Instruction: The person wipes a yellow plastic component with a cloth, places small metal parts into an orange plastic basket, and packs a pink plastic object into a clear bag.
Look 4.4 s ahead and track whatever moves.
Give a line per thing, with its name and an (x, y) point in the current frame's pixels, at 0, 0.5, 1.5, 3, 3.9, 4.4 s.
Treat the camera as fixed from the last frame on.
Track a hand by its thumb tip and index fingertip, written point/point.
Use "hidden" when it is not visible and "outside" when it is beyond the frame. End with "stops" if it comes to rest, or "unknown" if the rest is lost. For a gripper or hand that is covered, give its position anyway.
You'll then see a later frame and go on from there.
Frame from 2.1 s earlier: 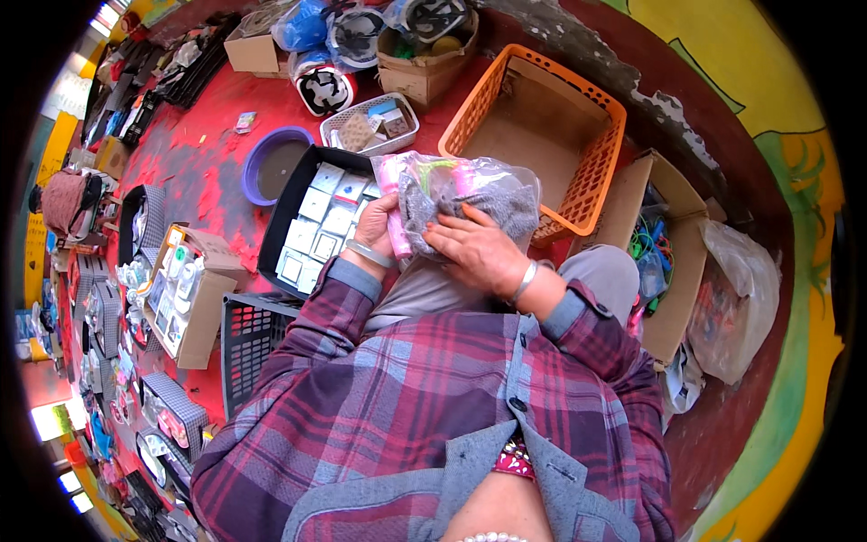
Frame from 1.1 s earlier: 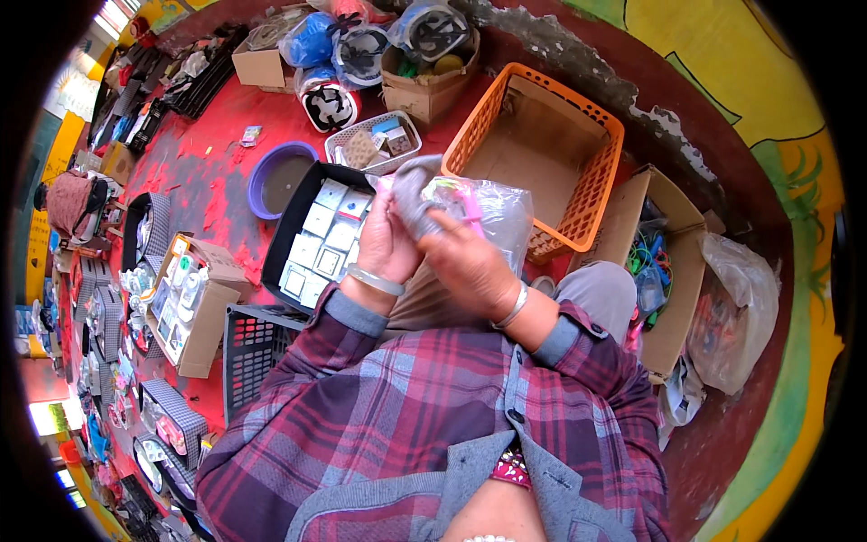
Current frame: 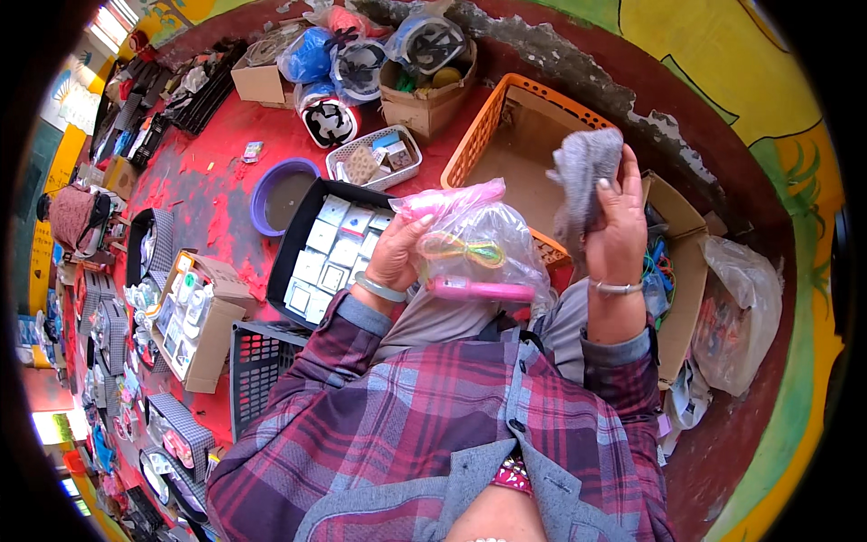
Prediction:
clear plastic bag with pink-handled jump rope: (471, 247) (465, 247) (463, 245) (451, 253) (444, 230) (471, 232)
gray cloth: (585, 173) (435, 210) (462, 195) (506, 231) (473, 235) (409, 239)
left hand: (426, 217)/(440, 199) (440, 236)/(455, 212) (422, 204)/(456, 201) (415, 215)/(433, 207) (411, 213)/(421, 202) (413, 237)/(433, 224)
right hand: (601, 180)/(617, 143) (467, 233)/(447, 199) (488, 228)/(482, 219) (516, 238)/(510, 201) (499, 259)/(491, 249) (447, 285)/(430, 254)

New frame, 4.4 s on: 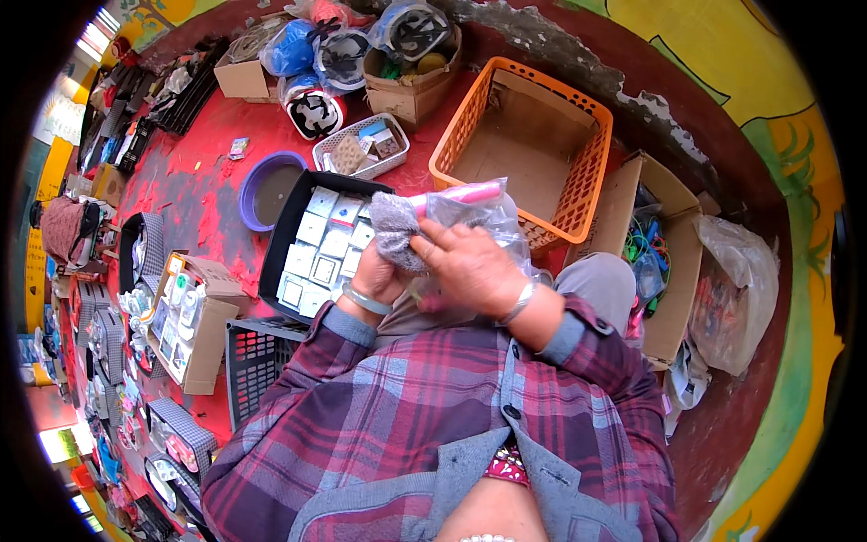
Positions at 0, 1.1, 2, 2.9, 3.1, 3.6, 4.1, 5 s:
clear plastic bag with pink-handled jump rope: (461, 217) (440, 225) (423, 212) (438, 249) (436, 250) (481, 283) (508, 256) (486, 281)
gray cloth: (397, 228) (504, 211) (532, 217) (494, 248) (499, 255) (529, 256) (576, 251) (532, 261)
left hand: (401, 226)/(421, 212) (381, 214)/(395, 198) (355, 207)/(366, 197) (350, 240)/(404, 215) (364, 241)/(398, 219) (457, 296)/(491, 245) (468, 295)/(504, 241) (453, 298)/(493, 259)
right hand: (438, 272)/(419, 242) (533, 242)/(522, 219) (556, 236)/(551, 210) (491, 264)/(499, 227) (492, 275)/(490, 233) (522, 239)/(515, 222) (582, 215)/(575, 201) (512, 276)/(530, 258)

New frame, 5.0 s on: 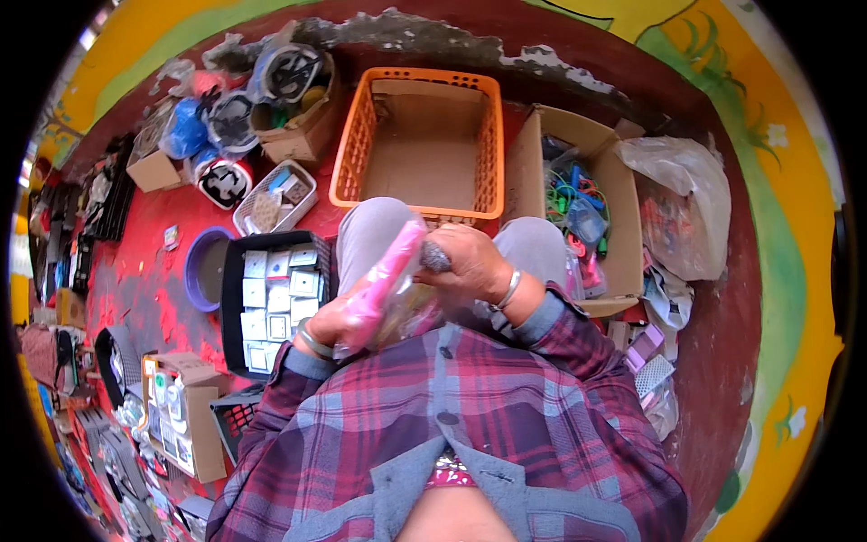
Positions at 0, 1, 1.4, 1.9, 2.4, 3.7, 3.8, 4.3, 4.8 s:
clear plastic bag with pink-handled jump rope: (393, 291) (406, 260) (393, 247) (416, 287) (398, 263) (364, 262) (363, 261) (364, 277) (348, 281)
gray cloth: (433, 256) (499, 193) (455, 198) (417, 212) (425, 199) (454, 169) (440, 159) (366, 212) (331, 245)
left hand: (358, 319)/(398, 267) (420, 292)/(419, 248) (370, 250)/(406, 227) (430, 298)/(447, 272) (400, 308)/(379, 237) (321, 283)/(333, 246) (316, 274)/(331, 247) (311, 261)/(333, 247) (299, 249)/(316, 230)
right hand: (417, 278)/(432, 254) (563, 160)/(517, 154) (485, 220)/(453, 182) (405, 218)/(410, 208) (424, 164)/(426, 184) (447, 159)/(445, 152) (435, 158)/(433, 144) (370, 231)/(360, 206) (338, 257)/(323, 214)

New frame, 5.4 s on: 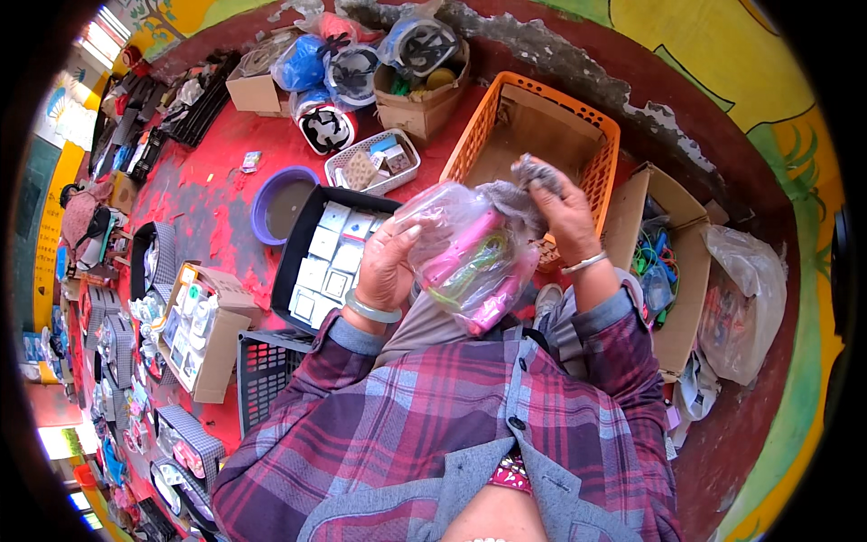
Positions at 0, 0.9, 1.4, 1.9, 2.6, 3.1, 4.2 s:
clear plastic bag with pink-handled jump rope: (467, 255) (475, 253) (469, 252) (475, 303) (463, 268) (470, 267) (483, 193)
gray cloth: (522, 190) (539, 221) (551, 182) (436, 251) (497, 229) (537, 234) (419, 227)
left hand: (409, 226)/(432, 215) (424, 216)/(451, 221) (443, 212)/(462, 200) (454, 265)/(462, 234) (409, 228)/(432, 222) (404, 223)/(423, 216) (388, 206)/(420, 175)
right hand: (533, 184)/(524, 165) (581, 199)/(569, 170) (603, 147)/(584, 108) (438, 290)/(433, 209) (489, 234)/(510, 226) (537, 234)/(549, 228) (443, 247)/(440, 183)

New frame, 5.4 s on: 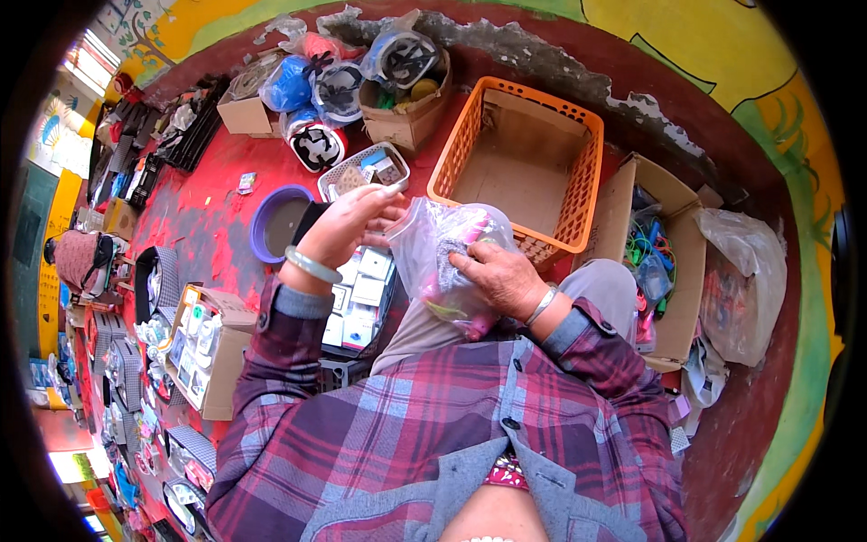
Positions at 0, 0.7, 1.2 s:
clear plastic bag with pink-handled jump rope: (442, 266) (455, 253) (459, 286)
gray cloth: (454, 260) (544, 242) (452, 255)
left hand: (386, 187)/(404, 203) (406, 216)/(419, 219) (444, 298)/(451, 297)
right hand: (471, 282)/(457, 259) (553, 214)/(547, 194) (472, 267)/(457, 249)

